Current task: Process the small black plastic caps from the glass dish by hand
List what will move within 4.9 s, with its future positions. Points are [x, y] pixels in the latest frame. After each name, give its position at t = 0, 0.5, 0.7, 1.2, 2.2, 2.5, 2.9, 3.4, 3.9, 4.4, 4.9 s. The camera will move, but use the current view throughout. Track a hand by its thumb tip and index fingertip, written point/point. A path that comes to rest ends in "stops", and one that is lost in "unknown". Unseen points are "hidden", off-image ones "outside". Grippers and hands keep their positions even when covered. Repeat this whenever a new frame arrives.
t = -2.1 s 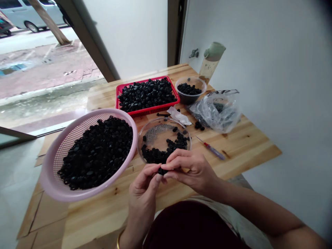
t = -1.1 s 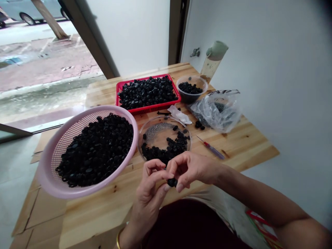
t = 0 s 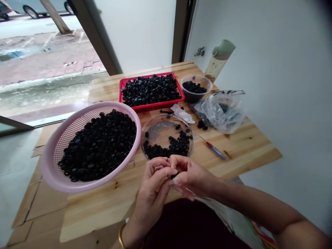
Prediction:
small black plastic cap: [174, 176] [178, 155] [160, 107] hidden hidden hidden hidden hidden hidden hidden hidden
small black plastic cap: hidden hidden hidden hidden [191, 132] [190, 136] [189, 137] [183, 135] [174, 134] [178, 135] [180, 143]
left hand: [170, 177]/[180, 173] [159, 174]/[165, 162] [154, 173]/[160, 166] [152, 169]/[159, 164] [155, 135]/[157, 139] [158, 137]/[161, 138] [168, 138]/[171, 137] [169, 135]/[169, 136] [166, 136]/[168, 136] [170, 135]/[175, 136] [172, 140]/[173, 142]
right hand: [173, 184]/[175, 171] [171, 163]/[174, 158] [155, 109]/[158, 109] [157, 139]/[153, 143] [192, 137]/[184, 133] [189, 139]/[185, 134] [191, 139]/[185, 135] [184, 137]/[180, 134] [174, 137]/[169, 134] [178, 138]/[173, 135] [182, 146]/[177, 141]

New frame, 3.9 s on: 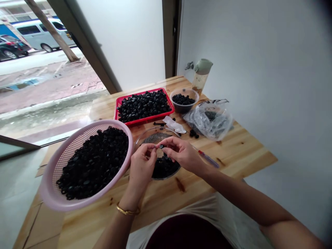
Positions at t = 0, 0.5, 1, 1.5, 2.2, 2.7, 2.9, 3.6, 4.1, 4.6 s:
small black plastic cap: [162, 147] [165, 148] [166, 155] [160, 158] [156, 164] [154, 168] [154, 172] [156, 169] [152, 169] [149, 173]
black plastic outer shell: hidden hidden hidden hidden hidden [128, 169] [145, 170] [148, 173] [144, 173] [145, 174]
left hand: [155, 149]/[158, 148] [158, 147]/[164, 148] [157, 154]/[159, 155] [155, 158]/[157, 161] [107, 165]/[113, 162] [126, 171]/[127, 163] [144, 173]/[145, 165] [148, 175]/[149, 168] [143, 175]/[143, 169] [146, 177]/[145, 169]
right hand: [162, 150]/[158, 147] [164, 151]/[161, 147] [166, 158]/[164, 153] [160, 161]/[155, 157] [154, 164]/[154, 161] [153, 170]/[151, 167] [154, 173]/[152, 171] [156, 170]/[154, 167] [153, 172]/[149, 168] [151, 175]/[145, 173]

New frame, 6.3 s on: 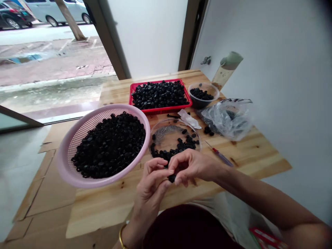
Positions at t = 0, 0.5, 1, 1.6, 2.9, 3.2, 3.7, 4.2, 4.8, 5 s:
small black plastic cap: hidden hidden hidden hidden [183, 127] [197, 134] [194, 146] [188, 150] [177, 155] [179, 152]
left hand: [169, 180]/[174, 174] [163, 177]/[169, 171] [169, 184]/[174, 177] [150, 175]/[154, 165] [166, 143]/[170, 145] [169, 141]/[170, 145] [189, 142]/[189, 142] [184, 148]/[187, 150] [155, 155]/[157, 143] [126, 148]/[125, 148]
right hand: [175, 186]/[171, 176] [167, 181]/[165, 175] [172, 189]/[172, 181] [167, 106]/[170, 109] [185, 129]/[180, 125] [198, 137]/[195, 133] [196, 149]/[191, 143] [192, 152]/[187, 150] [177, 154]/[176, 153] [179, 152]/[176, 151]

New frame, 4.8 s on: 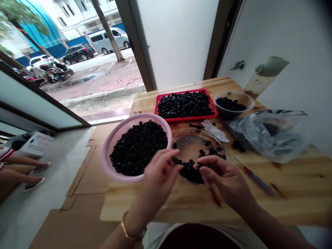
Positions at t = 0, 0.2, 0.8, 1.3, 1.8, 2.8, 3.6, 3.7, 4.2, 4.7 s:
small black plastic cap: [199, 166] [201, 163] [204, 170] [207, 175] [204, 175] [200, 174] [197, 182] [197, 182] [199, 184] [203, 195]
black plastic outer shell: hidden hidden [174, 165] [197, 174] [196, 173] [195, 173] [196, 182] [196, 182] [198, 184] [203, 195]
left hand: [176, 162]/[179, 152] [150, 151]/[149, 151] [173, 167]/[172, 163] [195, 178]/[198, 171] [194, 177]/[198, 170] [193, 177]/[191, 169] [195, 185]/[195, 179] [195, 185]/[195, 180] [197, 188]/[198, 181] [200, 195]/[206, 191]
right hand: [199, 166]/[197, 164] [201, 164]/[198, 162] [206, 171]/[200, 166] [209, 178]/[203, 173] [206, 177]/[202, 172] [206, 179]/[200, 173] [201, 187]/[196, 182] [200, 188]/[196, 183] [204, 191]/[199, 183] [208, 207]/[205, 181]

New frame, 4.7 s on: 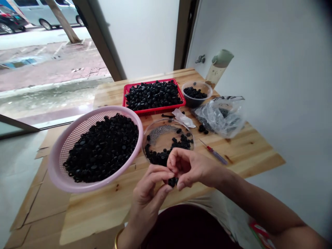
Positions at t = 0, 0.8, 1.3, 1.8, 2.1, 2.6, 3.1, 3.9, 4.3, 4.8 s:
small black plastic cap: [173, 182] [171, 184] [165, 176] [169, 187] [165, 174] hidden hidden hidden hidden hidden
black plastic outer shell: [173, 182] [171, 184] [165, 176] [169, 187] [165, 174] hidden hidden hidden hidden hidden
left hand: [170, 183]/[175, 177] [167, 187]/[173, 182] [161, 178]/[164, 172] [165, 189]/[168, 185] [162, 177]/[164, 167] [153, 179]/[157, 167] [149, 177]/[156, 173] [158, 141]/[160, 144] [166, 143]/[167, 145] [173, 139]/[174, 141]
right hand: [176, 193]/[174, 168] [173, 193]/[171, 179] [164, 183]/[163, 174] [170, 196]/[171, 184] [166, 182]/[164, 177] [152, 103]/[150, 97] [163, 150]/[162, 152] [175, 138]/[172, 137] [189, 143]/[181, 139] [184, 145]/[180, 142]

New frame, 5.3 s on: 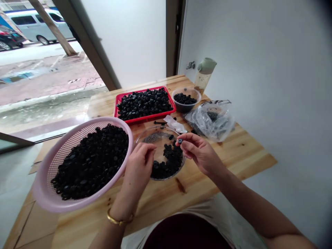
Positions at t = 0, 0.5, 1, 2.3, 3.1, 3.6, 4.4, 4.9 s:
small black plastic cap: [180, 141] [191, 146] [181, 154] [163, 163] [163, 171] [163, 173] [166, 158] [164, 169]
left hand: [153, 150]/[157, 150] [160, 145]/[161, 149] [175, 151]/[174, 150] [159, 165]/[154, 155] [155, 178]/[159, 180] [156, 177]/[158, 176] [106, 162]/[112, 160] [109, 158]/[112, 158]
right hand: [180, 142]/[178, 139] [193, 147]/[188, 145] [184, 155]/[178, 152] [164, 165]/[161, 162] [163, 173]/[161, 170] [163, 175]/[161, 171] [166, 158]/[165, 156] [163, 171]/[163, 168]

